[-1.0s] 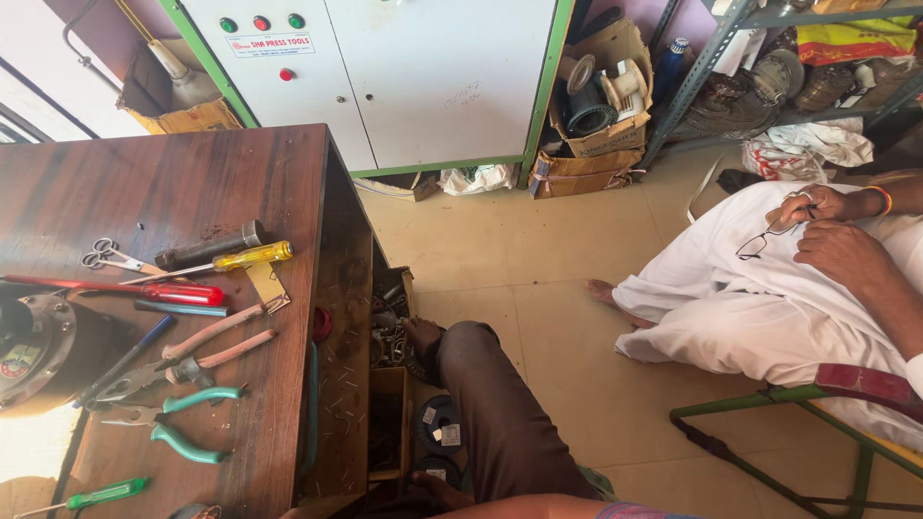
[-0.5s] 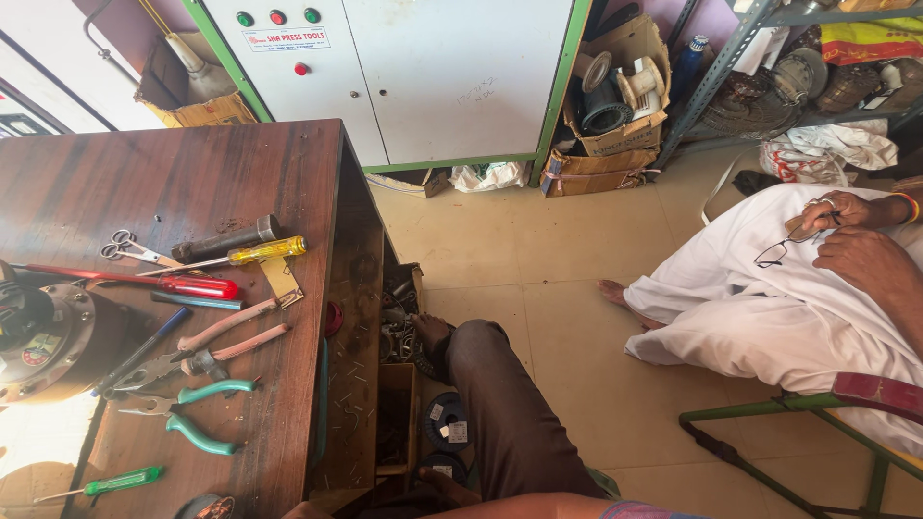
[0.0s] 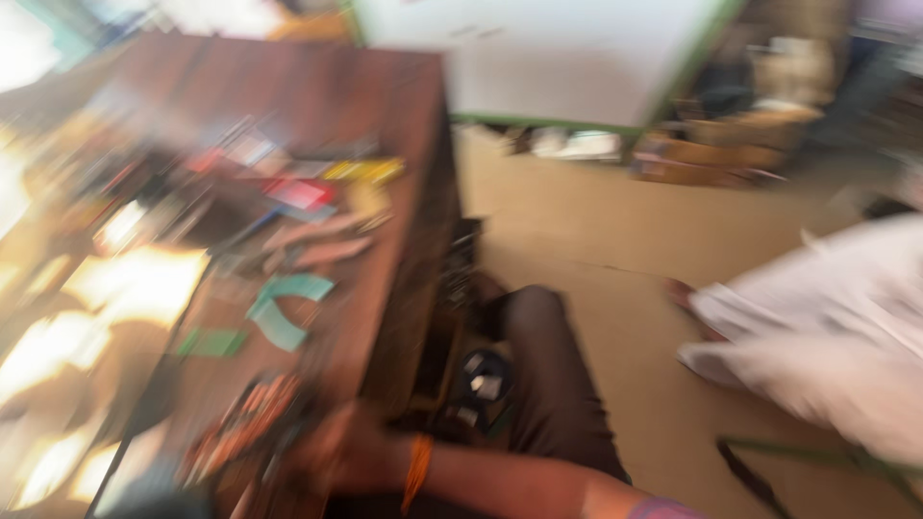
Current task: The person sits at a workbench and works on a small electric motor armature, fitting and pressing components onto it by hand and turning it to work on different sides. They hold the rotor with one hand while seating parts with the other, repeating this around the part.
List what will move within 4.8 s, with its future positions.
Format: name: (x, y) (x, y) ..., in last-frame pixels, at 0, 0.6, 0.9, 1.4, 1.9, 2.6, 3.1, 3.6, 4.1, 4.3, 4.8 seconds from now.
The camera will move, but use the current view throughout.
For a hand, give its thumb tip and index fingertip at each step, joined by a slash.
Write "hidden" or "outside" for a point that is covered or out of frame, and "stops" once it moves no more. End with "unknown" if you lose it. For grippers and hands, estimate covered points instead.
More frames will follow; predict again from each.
copper-wound motor armature with shaft: (242, 428) (257, 408) (256, 404) (272, 386) (271, 388) (259, 401) (265, 395) (271, 394) (265, 402) (256, 409) (249, 416)
left hand: (272, 477)/(252, 452) (278, 463)/(272, 439) (286, 441)/(275, 433) (278, 406)/(285, 408) (281, 409)/(289, 411) (294, 428)/(284, 430) (271, 416)/(278, 423) (280, 422)/(278, 427) (275, 444)/(265, 442) (289, 457)/(271, 449) (285, 469)/(274, 439)
right hand: (284, 470)/(263, 467) (310, 443)/(303, 437) (282, 424)/(273, 417) (260, 369)/(254, 362) (290, 420)/(289, 412) (314, 410)/(309, 401) (238, 381)/(237, 374) (291, 415)/(288, 403) (307, 433)/(282, 432) (309, 437)/(293, 431) (322, 435)/(310, 429)

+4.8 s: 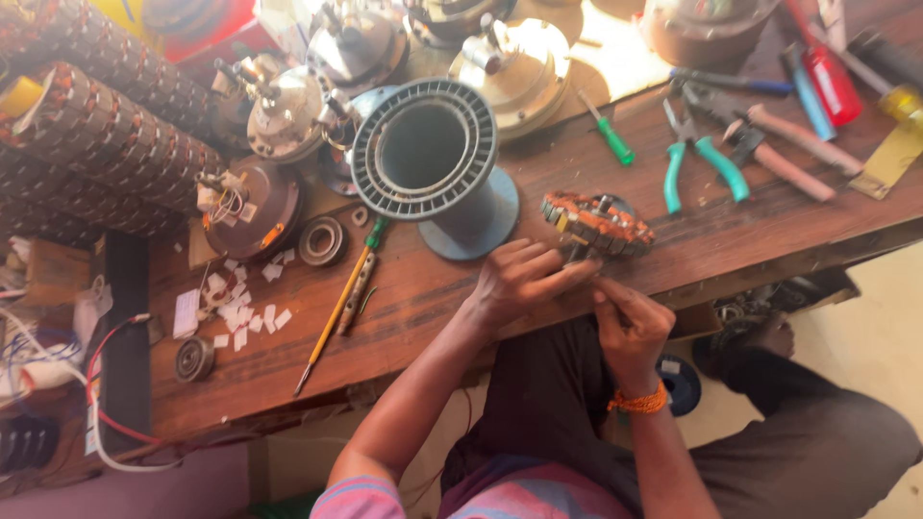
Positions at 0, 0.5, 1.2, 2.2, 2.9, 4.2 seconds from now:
copper-wound motor armature with shaft: (597, 223) (610, 221) (622, 231) (618, 222) (619, 224) (611, 225)
left hand: (568, 279)/(594, 257) (572, 269)/(605, 259) (591, 288)/(618, 272) (592, 273)/(588, 262) (592, 253)/(596, 245) (593, 283)/(599, 258)
right hand: (599, 288)/(600, 276) (615, 288)/(618, 274) (637, 300)/(638, 294) (642, 259)/(643, 249) (637, 190)/(638, 185) (588, 303)/(591, 297)

